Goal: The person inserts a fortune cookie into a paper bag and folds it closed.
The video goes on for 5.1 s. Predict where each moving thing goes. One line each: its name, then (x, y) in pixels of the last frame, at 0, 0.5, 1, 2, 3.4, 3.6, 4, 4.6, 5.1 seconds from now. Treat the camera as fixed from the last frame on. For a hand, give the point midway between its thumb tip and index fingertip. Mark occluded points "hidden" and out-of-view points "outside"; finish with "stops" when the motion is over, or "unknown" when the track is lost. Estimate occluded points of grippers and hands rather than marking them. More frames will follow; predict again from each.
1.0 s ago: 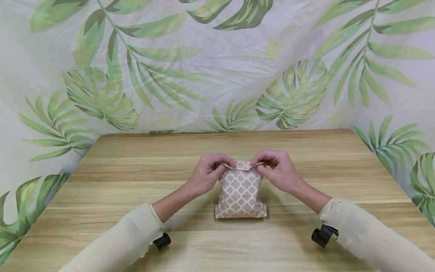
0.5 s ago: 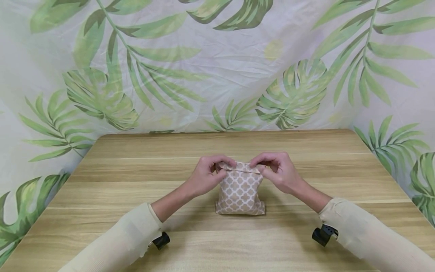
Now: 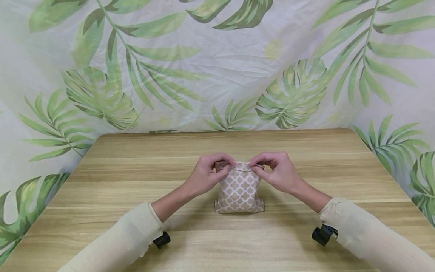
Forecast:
brown and white patterned paper bag: (239, 189) (239, 189) (238, 191) (242, 194) (245, 193) (247, 193) (248, 193) (246, 192) (241, 195)
left hand: (225, 165) (233, 165) (233, 167) (236, 166) (240, 165) (236, 166) (227, 167) (219, 167) (216, 167)
right hand: (243, 167) (242, 165) (243, 167) (247, 165) (250, 165) (252, 165) (254, 165) (253, 165) (250, 167)

